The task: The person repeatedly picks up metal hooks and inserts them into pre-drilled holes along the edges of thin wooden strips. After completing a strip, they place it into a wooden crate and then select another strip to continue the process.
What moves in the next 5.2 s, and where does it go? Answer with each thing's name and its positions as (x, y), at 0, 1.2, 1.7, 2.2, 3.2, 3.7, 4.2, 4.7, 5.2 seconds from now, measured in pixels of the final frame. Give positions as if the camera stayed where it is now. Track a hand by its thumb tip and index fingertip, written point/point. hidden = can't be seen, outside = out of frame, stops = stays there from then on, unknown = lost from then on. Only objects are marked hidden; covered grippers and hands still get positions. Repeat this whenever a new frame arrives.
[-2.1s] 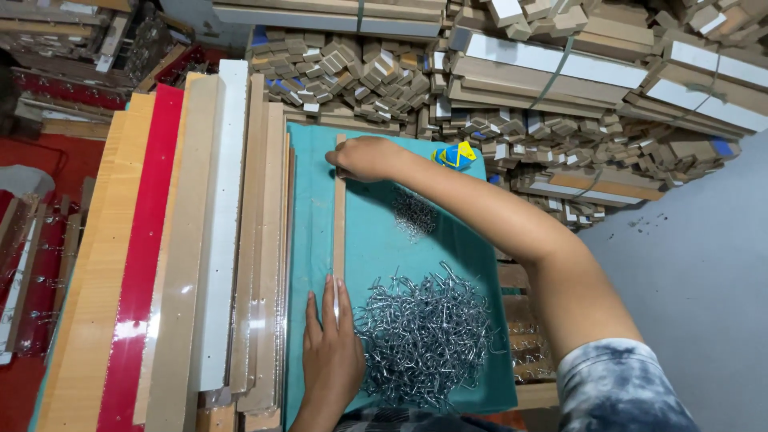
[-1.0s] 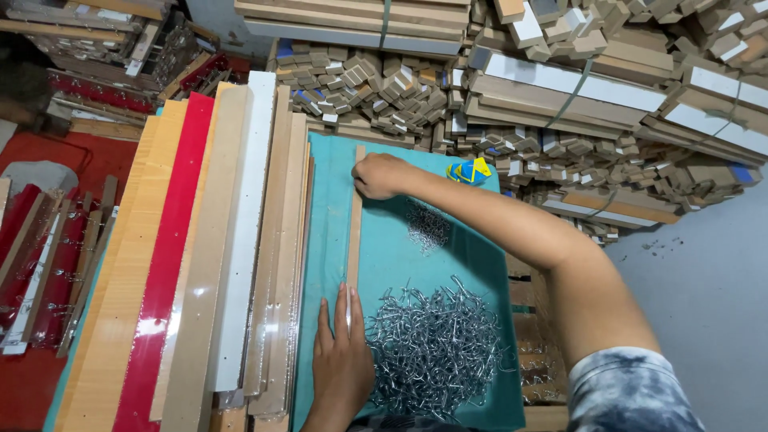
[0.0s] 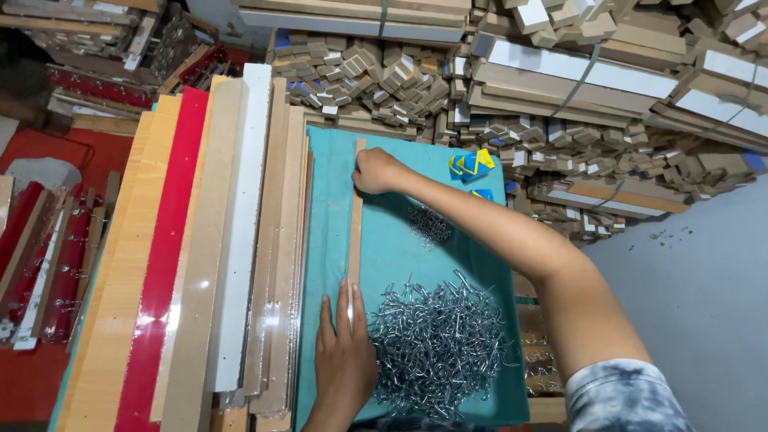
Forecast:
thin wooden strip with dark brown face: (355, 233) (355, 230) (360, 225) (369, 208) (364, 225) (363, 223) (361, 218) stops
small metal screw eye: hidden hidden hidden (448, 232) (433, 245) (354, 288) stops
left hand: (355, 347)/(354, 288) (357, 334)/(356, 287) (355, 330)/(360, 278) (368, 318)/(370, 263) (362, 332)/(355, 291) (358, 340)/(354, 306) (353, 339)/(352, 306) (348, 341)/(348, 308) (348, 342)/(353, 308)
right hand: (355, 173)/(369, 182) (360, 176)/(360, 180) (417, 176)/(417, 181) (450, 234)/(449, 231) (437, 249)/(432, 243) (356, 287)/(357, 286) (353, 286)/(359, 290) (350, 295)/(356, 297) (355, 301)/(343, 288)

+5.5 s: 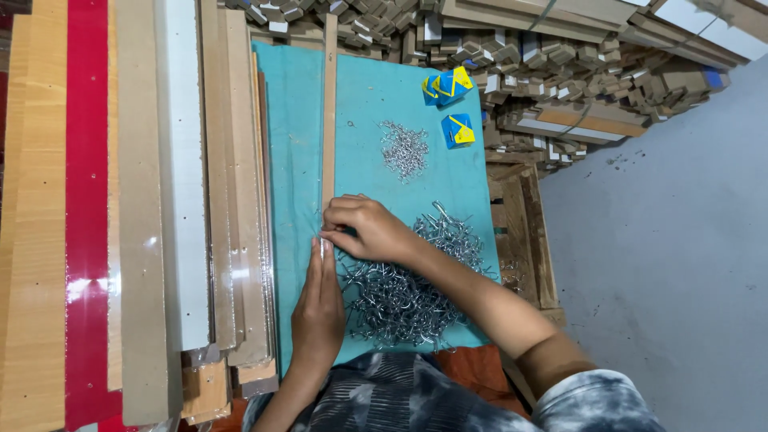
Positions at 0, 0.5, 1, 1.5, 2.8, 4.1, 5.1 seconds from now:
right hand: (321, 233)/(332, 234) (336, 237)/(314, 222) (323, 230)/(333, 231) (331, 233)/(330, 228) (323, 234)/(331, 230) stops

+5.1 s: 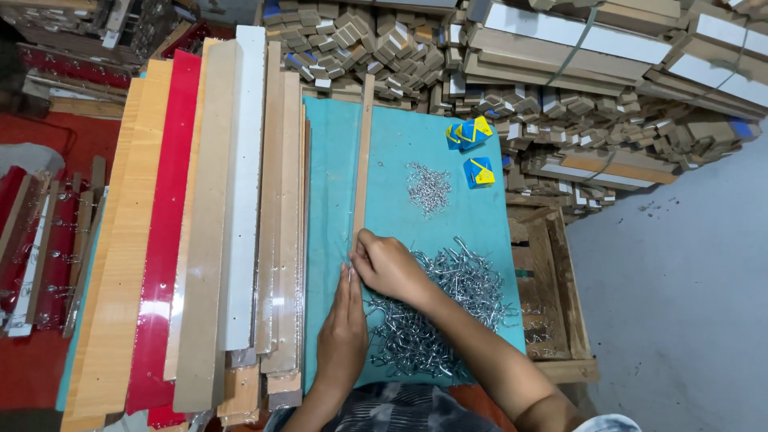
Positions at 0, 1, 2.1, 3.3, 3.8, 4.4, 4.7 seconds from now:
left hand: (350, 314)/(354, 274) (356, 308)/(355, 274) (362, 307)/(349, 270) (361, 308)/(330, 270) (363, 308)/(333, 270) stops
right hand: (351, 256)/(360, 257) (354, 264)/(360, 259) (356, 254)/(366, 262) (368, 297)/(364, 288) (369, 294)/(368, 292) (365, 301)/(354, 297) (362, 301)/(362, 303)

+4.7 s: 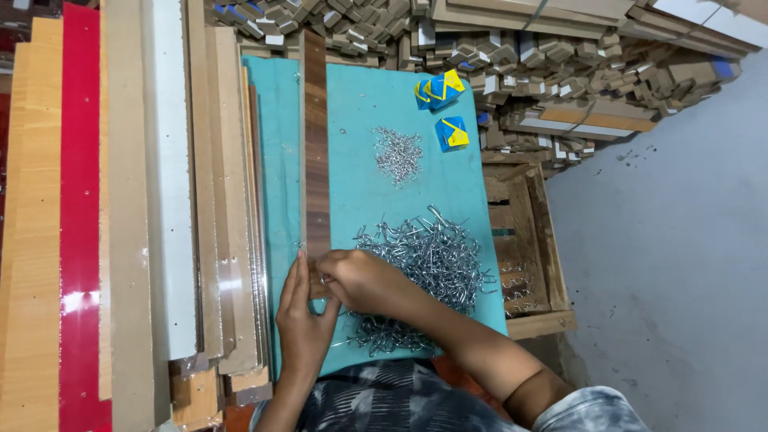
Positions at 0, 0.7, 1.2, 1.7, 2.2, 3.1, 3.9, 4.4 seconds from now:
metal hook: hidden hidden (380, 226) (369, 216) (369, 228) (349, 230) (292, 226) (291, 227)
metal hook: hidden hidden hidden hidden hidden (356, 225) (310, 211) (312, 210)
left hand: (336, 292)/(300, 253) (336, 291)/(303, 256) (334, 294)/(302, 256) (338, 310)/(289, 273) (371, 250)/(358, 222) (343, 238)/(341, 216) (281, 239)/(287, 218) (282, 237)/(287, 218)
right hand: (332, 282)/(331, 284) (371, 221)/(365, 213) (378, 230)/(382, 226) (365, 214)/(376, 211) (373, 217)/(370, 198) (354, 234)/(353, 232) (325, 220)/(327, 218) (326, 218)/(329, 214)

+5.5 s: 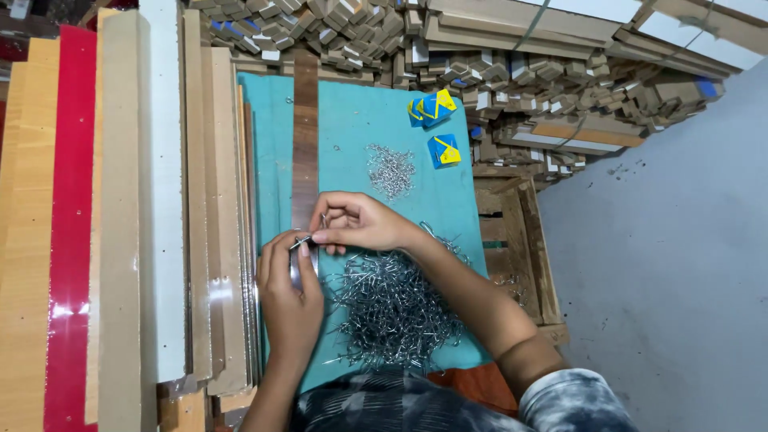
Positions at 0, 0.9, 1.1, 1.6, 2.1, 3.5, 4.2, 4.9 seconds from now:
metal hook: (302, 241) (316, 172) (315, 171) (311, 175) hidden (304, 170) stops
metal hook: (324, 221) hidden hidden hidden hidden (365, 163) (321, 103) (319, 103)
left hand: (301, 250)/(306, 237) (334, 267)/(302, 226) (334, 266)/(302, 225) (334, 268)/(301, 225) (331, 270)/(301, 225) (335, 274)/(304, 227) stops
right hand: (318, 241)/(314, 232) (322, 172)/(325, 171) (320, 170)/(325, 168) (336, 169)/(331, 174) (309, 172)/(302, 174) (358, 176)/(352, 169) (312, 107)/(315, 111) (308, 105)/(316, 111)

